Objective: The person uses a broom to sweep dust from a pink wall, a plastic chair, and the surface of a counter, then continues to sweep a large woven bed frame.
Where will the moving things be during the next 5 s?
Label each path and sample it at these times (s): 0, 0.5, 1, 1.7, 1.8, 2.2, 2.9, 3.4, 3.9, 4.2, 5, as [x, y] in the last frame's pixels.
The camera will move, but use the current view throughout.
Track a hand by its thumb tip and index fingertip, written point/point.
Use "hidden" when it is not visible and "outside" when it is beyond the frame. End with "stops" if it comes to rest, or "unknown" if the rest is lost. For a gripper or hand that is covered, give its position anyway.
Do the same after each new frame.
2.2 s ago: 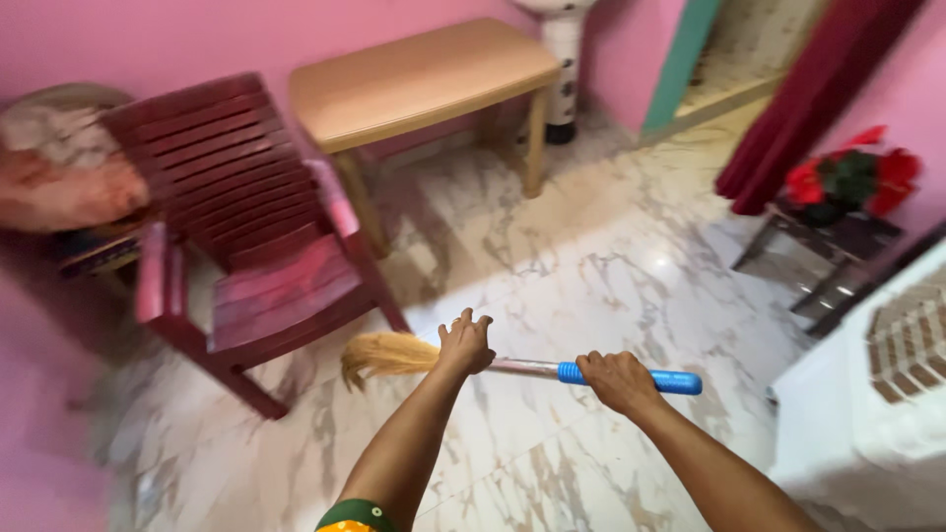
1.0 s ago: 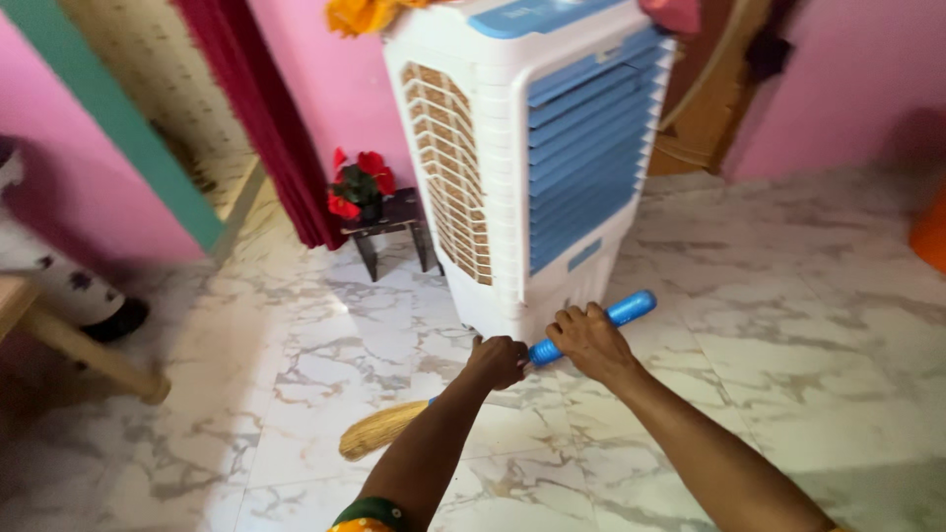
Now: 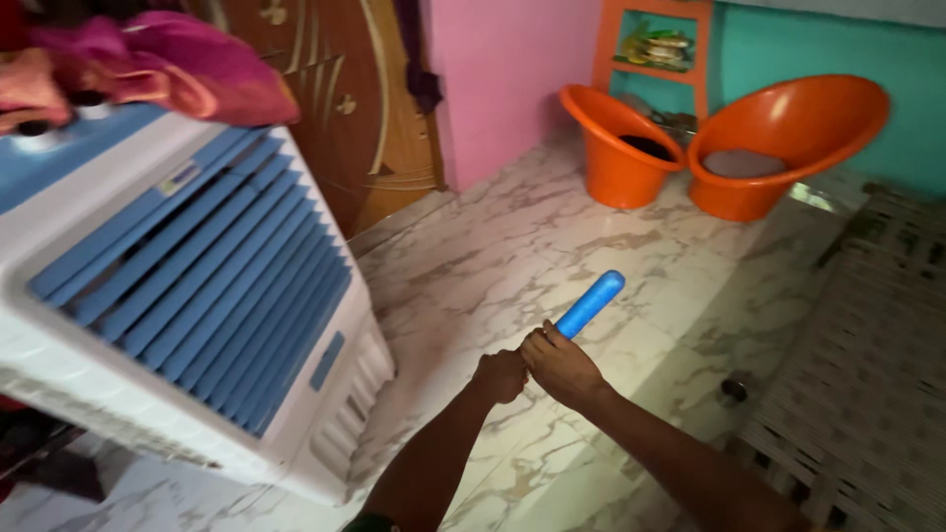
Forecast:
grass broom with blue handle: [526, 359] [618, 299] [634, 228] [701, 170] [715, 163] [749, 129] [817, 66] [889, 19] [930, 5] outside outside
left hand: [522, 381]/[517, 371] [613, 315]/[608, 308] [605, 250]/[612, 232] [680, 180]/[686, 175] [692, 172]/[702, 168] [735, 131]/[756, 128] [809, 61]/[829, 61] [852, 11]/outside [837, 6]/outside outside [833, 8]/outside
right hand: [541, 362]/[537, 345] [640, 298]/[633, 279] [669, 226]/[677, 204] [763, 185]/[773, 167] [775, 179]/[781, 163] [782, 147]/[796, 133] [839, 86]/[855, 76] [912, 47]/[930, 36] [939, 33]/outside outside [935, 2]/outside

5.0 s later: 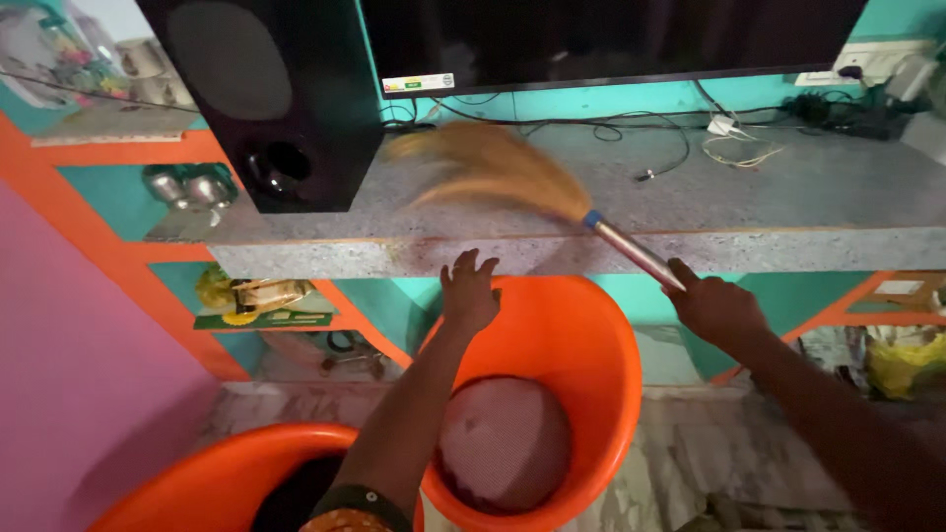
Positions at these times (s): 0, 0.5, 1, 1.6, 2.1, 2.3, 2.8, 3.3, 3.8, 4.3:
grass broom with blue handle: [618, 239] [575, 255] [547, 287] [560, 285] [501, 271] [474, 261] [449, 302] [532, 268] [703, 273] [752, 280]
left hand: [497, 294]/[493, 260] [449, 315]/[442, 278] [473, 321]/[455, 273] [444, 327]/[419, 278] [378, 342]/[343, 295] [332, 358]/[290, 315] [308, 385]/[260, 341] [374, 370]/[342, 322] [487, 340]/[469, 290] [618, 326]/[612, 276]
right hand: [670, 293]/[679, 260] [662, 306]/[652, 267] [653, 338]/[637, 301] [665, 341]/[645, 299] [555, 334]/[552, 298] [538, 331]/[528, 291] [484, 371]/[476, 330] [581, 367]/[586, 322] [746, 368]/[769, 342] [841, 374]/[864, 341]

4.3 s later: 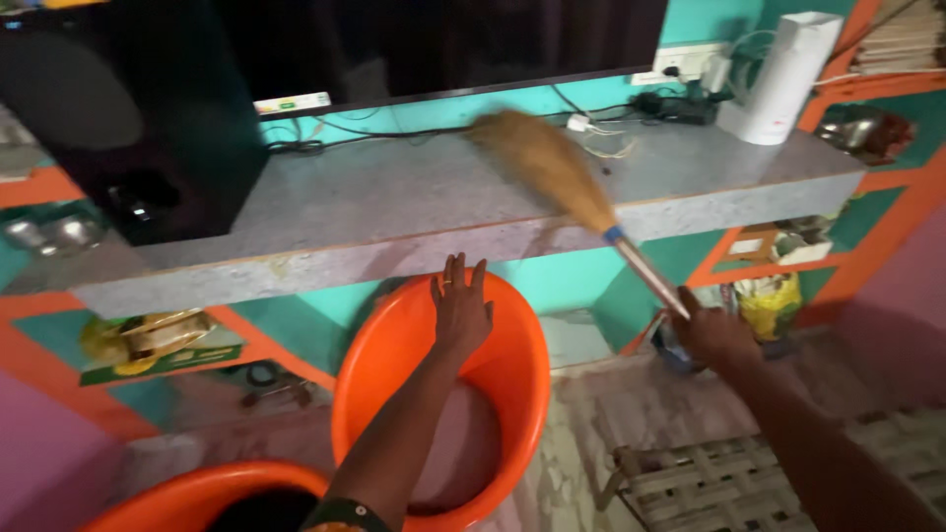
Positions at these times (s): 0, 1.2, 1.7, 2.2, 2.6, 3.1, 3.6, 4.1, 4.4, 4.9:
grass broom with blue handle: [628, 254] [615, 246] [552, 224] [562, 218] [562, 218] [562, 218] [562, 218] [562, 218] [562, 227] [543, 247]
white charger with white cable: [594, 134] [594, 134] [594, 134] [594, 134] [601, 119] [599, 105] [597, 108] [607, 108] stops
thin black cable: [560, 139] [560, 139] [560, 139] [560, 139] [601, 131] [608, 116] [607, 103] [606, 117] stops
left hand: [490, 304]/[478, 259] [598, 207]/[597, 171] [537, 184]/[539, 179] [553, 174]/[562, 150] [583, 143]/[586, 139] [593, 133]/[593, 130] [583, 139]/[580, 133] [591, 144]/[593, 141] [574, 159]/[575, 162] [551, 180]/[552, 183]
right hand: [671, 315]/[687, 286] [662, 248]/[666, 217] [604, 201]/[611, 172] [622, 170]/[614, 160] [616, 155]/[606, 147] [605, 156]/[608, 129] [616, 131]/[614, 114] [607, 140]/[610, 138] [601, 168]/[602, 166] [577, 215]/[585, 199]

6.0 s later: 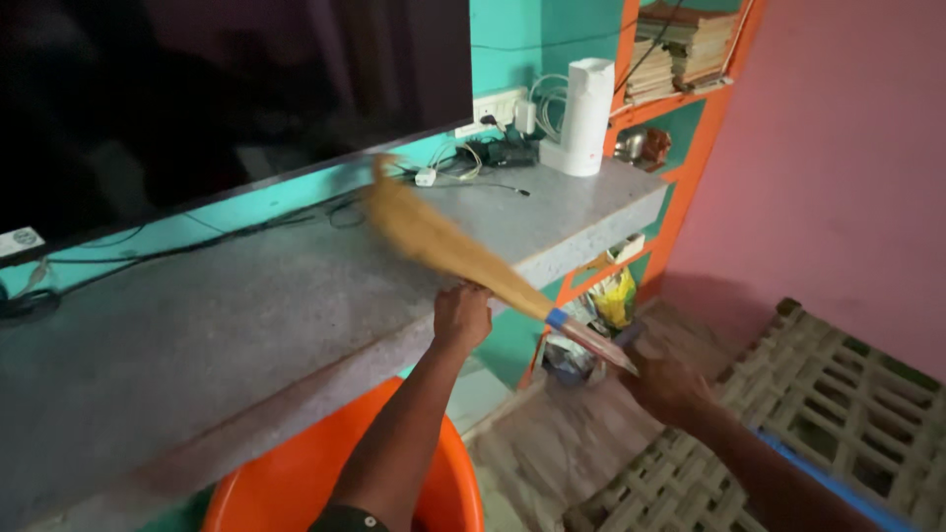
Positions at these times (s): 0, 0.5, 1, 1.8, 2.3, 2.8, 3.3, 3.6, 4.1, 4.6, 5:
grass broom with blue handle: [573, 330] [622, 314] [645, 329] [641, 342] [642, 343] [650, 361] [654, 382] [685, 437] [555, 442] [574, 439] [580, 363]
left hand: [484, 311]/[482, 300] [435, 334]/[431, 307] [432, 355]/[420, 313] [440, 360]/[428, 314] [436, 359]/[425, 310] [435, 357]/[424, 310] [428, 367]/[419, 311] [461, 379]/[450, 345] [590, 450]/[586, 473] [563, 469]/[532, 435] [536, 470]/[505, 438]
right hand: [622, 379]/[625, 347] [651, 382]/[665, 366] [648, 409]/[654, 396] [624, 391]/[635, 400] [619, 389]/[633, 396] [629, 414]/[645, 416] [642, 437]/[661, 425] [665, 451]/[673, 463] [601, 493]/[595, 474] [629, 531]/[638, 529] [620, 477]/[623, 464]

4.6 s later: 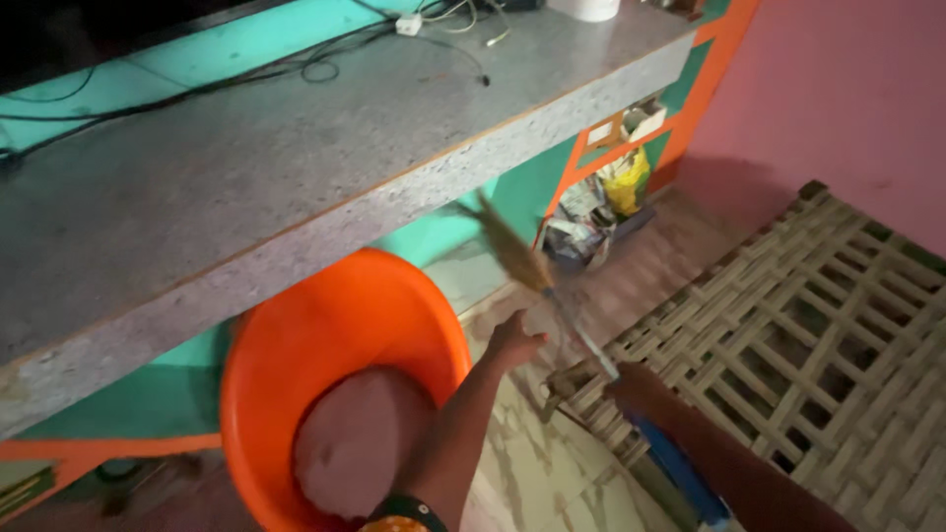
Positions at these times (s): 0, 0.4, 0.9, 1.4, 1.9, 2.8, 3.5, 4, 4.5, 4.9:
grass broom with blue handle: [566, 318] [582, 243] [622, 196] [580, 351] [605, 198] [557, 209] [173, 501] [467, 246] [462, 241] [200, 448]
left hand: [548, 338]/[520, 309] [521, 338]/[494, 310] [564, 328]/[538, 302] [546, 354]/[521, 328] [534, 357]/[507, 334] [474, 395]/[448, 370] [305, 496]/[243, 508] [329, 464]/[258, 463] [338, 431]/[272, 421] [297, 438]/[233, 455]
right hand: [604, 390]/[613, 389] [602, 345]/[607, 335] [652, 286]/[661, 265] [617, 373]/[615, 368] [628, 285]/[634, 265] [570, 289]/[573, 288] [364, 513]/[332, 475] [500, 345]/[504, 325] [495, 325]/[486, 333] [371, 489]/[345, 447]

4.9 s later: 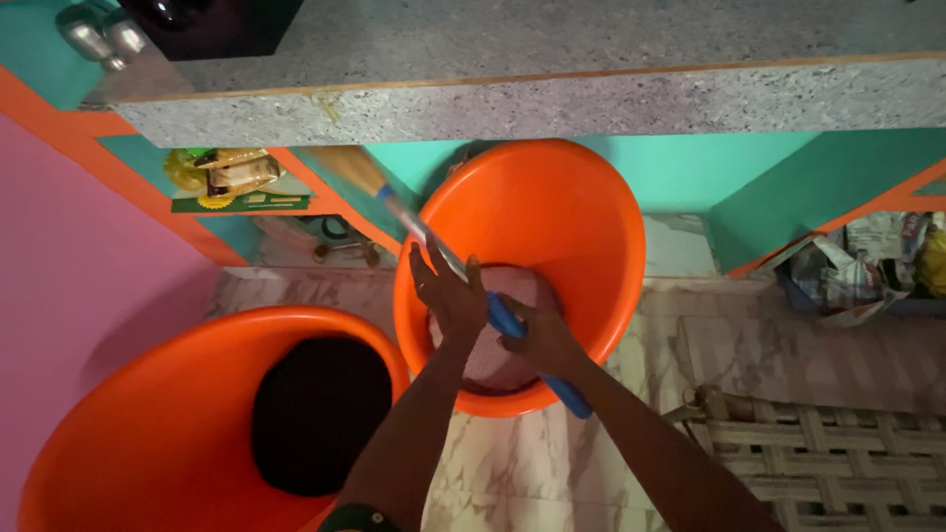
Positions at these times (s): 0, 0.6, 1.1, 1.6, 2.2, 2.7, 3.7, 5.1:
grass broom with blue handle: [409, 219] [692, 180] [651, 205] [470, 242] [741, 276] [475, 191] [314, 251] [186, 333]
left hand: [474, 258]/[426, 239] [501, 276]/[460, 251] [424, 301]/[383, 276] [425, 306]/[385, 284] [474, 295]/[436, 268] [392, 303]/[348, 286] [316, 342]/[271, 329] [271, 410]/[218, 399]
right hand: [502, 339]/[501, 292] [726, 309]/[763, 279] [641, 278]/[636, 279] [552, 304]/[550, 300] [723, 297]/[719, 299] [492, 286]/[493, 285] [362, 331]/[362, 329] [337, 432]/[330, 398]

